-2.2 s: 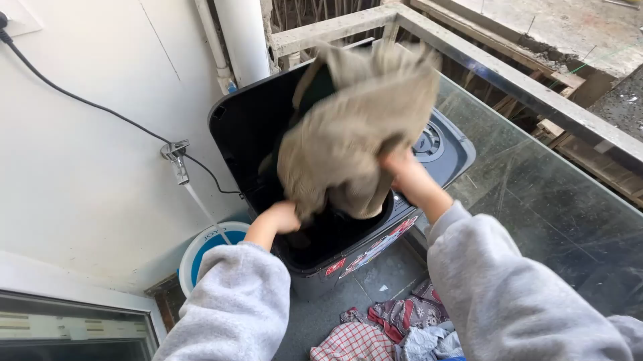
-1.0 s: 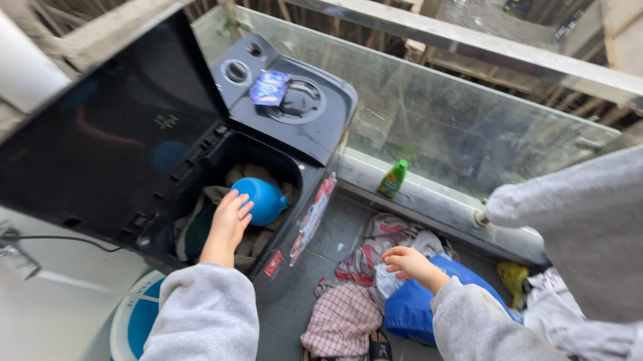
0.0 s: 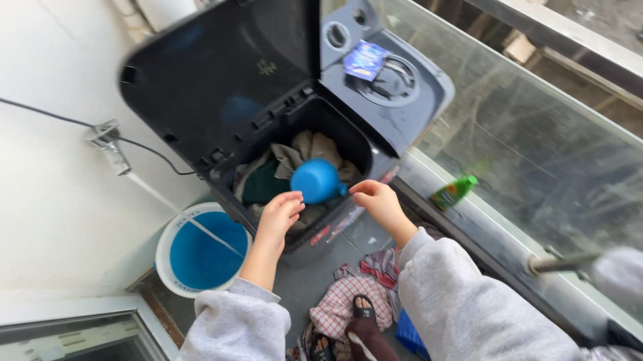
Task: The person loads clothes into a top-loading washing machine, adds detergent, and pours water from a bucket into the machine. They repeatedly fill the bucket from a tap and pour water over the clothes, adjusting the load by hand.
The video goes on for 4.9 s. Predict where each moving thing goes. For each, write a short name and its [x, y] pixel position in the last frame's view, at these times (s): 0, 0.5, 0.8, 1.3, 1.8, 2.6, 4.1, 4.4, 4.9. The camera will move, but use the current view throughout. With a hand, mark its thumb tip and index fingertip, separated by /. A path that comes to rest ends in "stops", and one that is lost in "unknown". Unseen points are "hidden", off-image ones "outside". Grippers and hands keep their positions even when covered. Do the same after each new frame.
small blue plastic mug: [315, 182] [312, 181] [305, 179] [355, 155] [389, 267] [364, 272] stops
blue laundry bag: [412, 334] [412, 334] [412, 334] [412, 334] [412, 334] [412, 334] [544, 327] [523, 323] [540, 324]
left hand: [299, 202]/[300, 192] [294, 170]/[281, 184] [302, 166]/[281, 186] [351, 171]/[324, 153] [367, 288]/[358, 276] [349, 296]/[350, 296] [460, 327]/[462, 327] [444, 324]/[446, 322] [403, 255]/[407, 244]
right hand: [356, 197]/[351, 190] [325, 170]/[327, 162] [310, 179]/[310, 165] [379, 151]/[376, 136] [408, 283]/[398, 275] [371, 296]/[366, 281] [609, 340]/[603, 329] [542, 336]/[554, 317] [443, 249]/[452, 228]

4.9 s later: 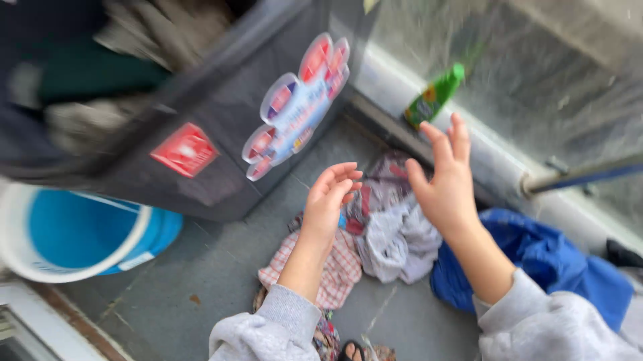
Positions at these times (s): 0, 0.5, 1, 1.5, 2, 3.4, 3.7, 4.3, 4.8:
blue bucket with white rim: [85, 229] [85, 229] [85, 229] [85, 229] [85, 229] [85, 229] [85, 229] [85, 229] [179, 210]

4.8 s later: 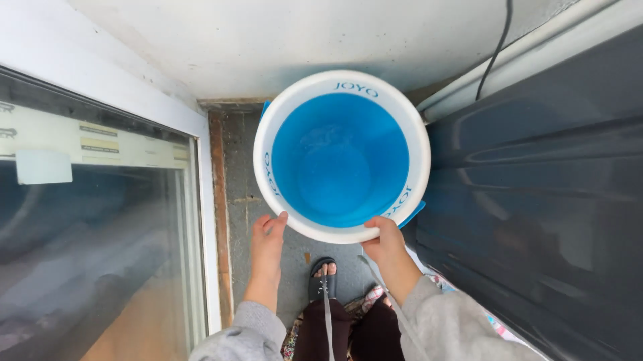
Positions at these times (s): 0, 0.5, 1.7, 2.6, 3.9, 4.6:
blue bucket with white rim: [342, 157] [344, 234] hidden hidden hidden hidden
left hand: [286, 212]/[269, 217] [298, 281]/[282, 277] unknown
right hand: [367, 222]/[375, 217] [403, 284]/[417, 275] unknown

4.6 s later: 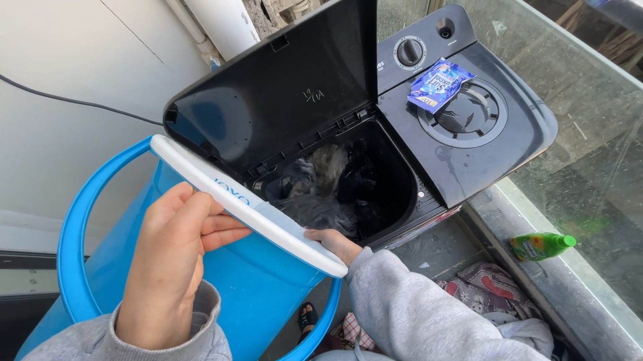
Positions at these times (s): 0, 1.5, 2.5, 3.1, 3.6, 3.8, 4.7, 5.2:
blue bucket with white rim: [211, 261] [195, 281] [221, 256] [240, 243] [252, 242] [260, 242] stops
chrome tap lever: [177, 143] [177, 143] [177, 140] [186, 132] stops
left hand: [217, 190]/[234, 186] [100, 298]/[116, 280] [186, 300]/[185, 296] [207, 282]/[207, 277] [242, 277]/[240, 275] [249, 274]/[248, 272] [213, 254]/[219, 252] [232, 221]/[237, 221]
right hand: [305, 233]/[302, 236] [290, 240]/[286, 237] [194, 165]/[180, 154] [194, 162]/[189, 155] [263, 236]/[268, 221] [277, 251]/[279, 236] [228, 240]/[226, 235] [257, 207]/[260, 206]

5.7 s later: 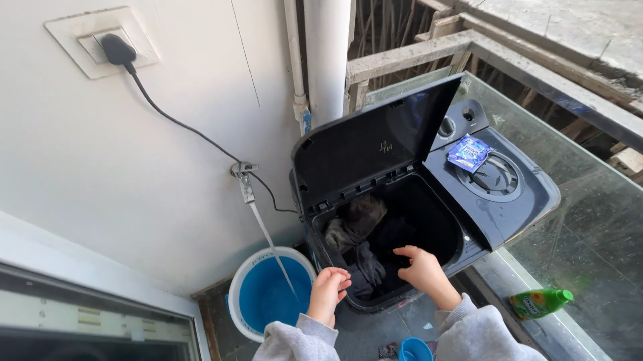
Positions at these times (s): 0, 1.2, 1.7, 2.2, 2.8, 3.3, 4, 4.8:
beige garment with green lining: [355, 221] [355, 221] [355, 221] [355, 221] [355, 221] [363, 227] [385, 234] [370, 232]
gray garment: [366, 268] [366, 268] [366, 268] [362, 256] [414, 263] [407, 273] [407, 273] hidden
left hand: [340, 274]/[346, 274] [353, 303]/[344, 290] [352, 303]/[334, 288] [347, 271]/[318, 267] [347, 270]/[319, 265] [346, 273]/[318, 268] stops
right hand: [400, 272]/[392, 250] [445, 268]/[433, 267] [444, 262]/[434, 262] [362, 291]/[335, 286] [422, 250]/[416, 251] [352, 225]/[356, 221] [391, 244]/[388, 242] [337, 266]/[329, 257]

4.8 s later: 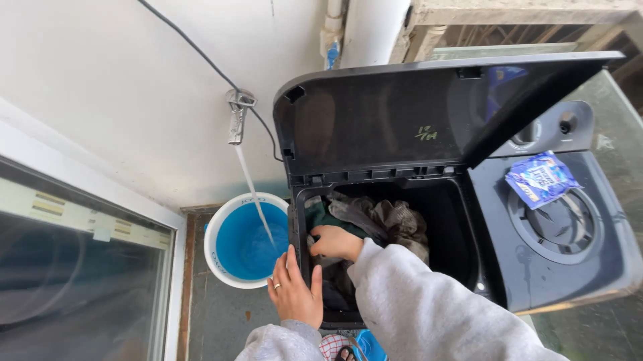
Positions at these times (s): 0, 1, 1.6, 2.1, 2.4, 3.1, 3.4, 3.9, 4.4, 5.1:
blue and white detergent packet: [542, 179] [524, 203] [419, 293] [403, 290] [446, 247] [417, 238] [354, 246] [408, 268] [393, 247] [440, 248]
left hand: [317, 267]/[292, 247] [322, 267]/[291, 243] [404, 318]/[407, 299] [397, 321]/[395, 300] [378, 328]/[378, 316] [366, 340]/[370, 333] [368, 341]/[372, 335] [358, 341]/[361, 335] [355, 341]/[357, 336] [361, 339]/[363, 334]
right hand: [314, 251]/[311, 236] [562, 208]/[556, 205] [434, 303]/[431, 275] [416, 329]/[411, 307] [473, 281]/[472, 271] [468, 259]/[455, 257] [395, 252]/[388, 252] [442, 261]/[434, 266] [426, 248]/[421, 248] [482, 250]/[464, 238]

